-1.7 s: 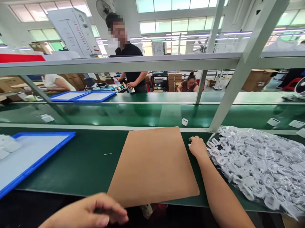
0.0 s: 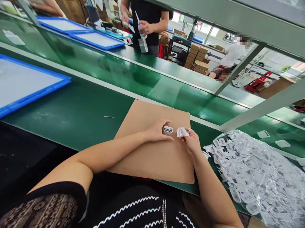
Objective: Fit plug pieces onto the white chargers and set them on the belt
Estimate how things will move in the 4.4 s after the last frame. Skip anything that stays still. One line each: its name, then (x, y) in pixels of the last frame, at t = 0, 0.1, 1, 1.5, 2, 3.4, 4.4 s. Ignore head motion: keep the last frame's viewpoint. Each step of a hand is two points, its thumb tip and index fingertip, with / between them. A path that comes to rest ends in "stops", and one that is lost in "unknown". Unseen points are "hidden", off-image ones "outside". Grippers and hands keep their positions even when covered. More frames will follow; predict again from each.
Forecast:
white charger body: (168, 129) (166, 131) (157, 128) (158, 127) (164, 129) (159, 129) (165, 123)
white two-pin plug piece: (180, 132) (172, 128) (142, 121) (148, 121) (165, 129) (154, 128) (168, 123)
left hand: (172, 139)/(171, 127) (170, 138)/(170, 130) (169, 135)/(167, 133) (169, 136)/(167, 134) (170, 137)/(167, 134) (172, 136)/(168, 132) (170, 125)/(168, 122)
right hand: (180, 129)/(181, 128) (180, 129)/(179, 129) (172, 131)/(168, 126) (173, 131)/(168, 128) (175, 132)/(170, 131) (176, 131)/(170, 128) (172, 128)/(180, 122)

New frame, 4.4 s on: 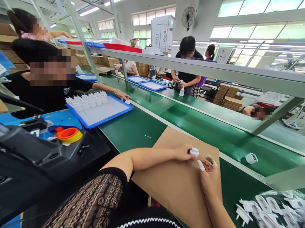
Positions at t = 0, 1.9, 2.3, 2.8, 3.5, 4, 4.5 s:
white charger body: (193, 152) (168, 114) stops
white charger body: (252, 158) (252, 158) (252, 158) (213, 136) (195, 159) (185, 155) (182, 153)
white two-pin plug piece: (196, 152) (168, 111) stops
white two-pin plug piece: hidden hidden (206, 163) (216, 165) (204, 157) (188, 154) (185, 155)
left hand: (195, 157)/(193, 153) (198, 158)/(198, 148) (195, 148)/(195, 144) (211, 138)/(209, 137) (194, 174)/(197, 163) (194, 170)/(194, 167) (194, 169)/(192, 168)

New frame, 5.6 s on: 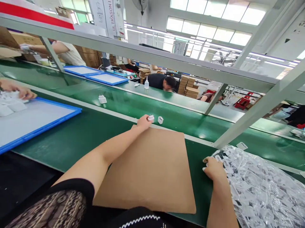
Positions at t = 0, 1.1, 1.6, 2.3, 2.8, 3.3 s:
white charger body: (151, 119) (126, 113) stops
white charger body: (161, 120) (167, 146) (163, 152) (159, 151) stops
white two-pin plug piece: (151, 117) (126, 110) stops
white two-pin plug piece: hidden hidden (198, 160) (178, 148) (179, 151) (166, 152)
left hand: (153, 121)/(151, 118) (171, 152)/(165, 143) (168, 160)/(166, 154) stops
right hand: (207, 166)/(204, 162) (202, 160)/(199, 158) (196, 159)/(198, 157) (175, 146)/(179, 147) (179, 152)/(178, 148) (169, 154)/(166, 149)

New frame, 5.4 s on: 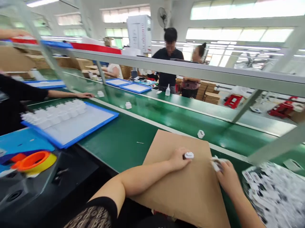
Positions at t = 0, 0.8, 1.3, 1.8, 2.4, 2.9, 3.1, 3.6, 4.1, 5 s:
white charger body: (188, 156) hidden hidden (140, 113) stops
white charger body: (201, 134) (201, 134) (198, 153) (194, 179) (192, 170) (190, 169) (190, 169) (187, 167) stops
white two-pin plug piece: (190, 155) hidden hidden hidden (138, 110) stops
white two-pin plug piece: hidden (205, 171) (206, 170) (207, 169) (196, 166) (191, 164) (189, 164) (187, 164) (187, 165) (190, 167)
left hand: (192, 162)/(192, 156) (189, 129)/(185, 118) unknown
right hand: (217, 170)/(214, 165) (200, 170)/(199, 166) (195, 162)/(198, 166) (201, 167)/(201, 165) (197, 169)/(198, 166) (195, 167)/(196, 164) (195, 166)/(196, 166) (194, 169)/(191, 166) (195, 168)/(191, 165) (194, 171)/(191, 166)

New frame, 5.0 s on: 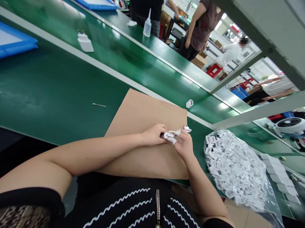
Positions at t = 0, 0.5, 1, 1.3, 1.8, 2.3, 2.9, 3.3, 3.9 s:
white charger body: (165, 136) (172, 108) (157, 89) (149, 79) stops
white charger body: (190, 103) (190, 103) (190, 103) (187, 99) (185, 122) (175, 137) (169, 133) (169, 133) (174, 130)
white two-pin plug piece: (168, 135) (172, 106) (156, 86) (147, 74) stops
white two-pin plug piece: hidden (184, 130) (184, 128) (186, 127) (189, 128) (185, 133) (171, 133) (171, 132) (174, 127)
left hand: (170, 141)/(168, 139) (170, 112)/(170, 107) (172, 85)/(164, 71) (180, 100)/(176, 93) (175, 121)/(183, 116) (172, 141)/(171, 135) (171, 139)/(171, 137) (172, 139)/(171, 137) (173, 134)/(176, 127)
right hand: (171, 136)/(168, 132) (182, 131)/(185, 127) (186, 127)/(184, 124) (184, 129)/(185, 124) (188, 127)/(190, 122) (186, 131)/(185, 127) (174, 136)/(171, 130) (175, 135)/(172, 133) (174, 132)/(179, 124)

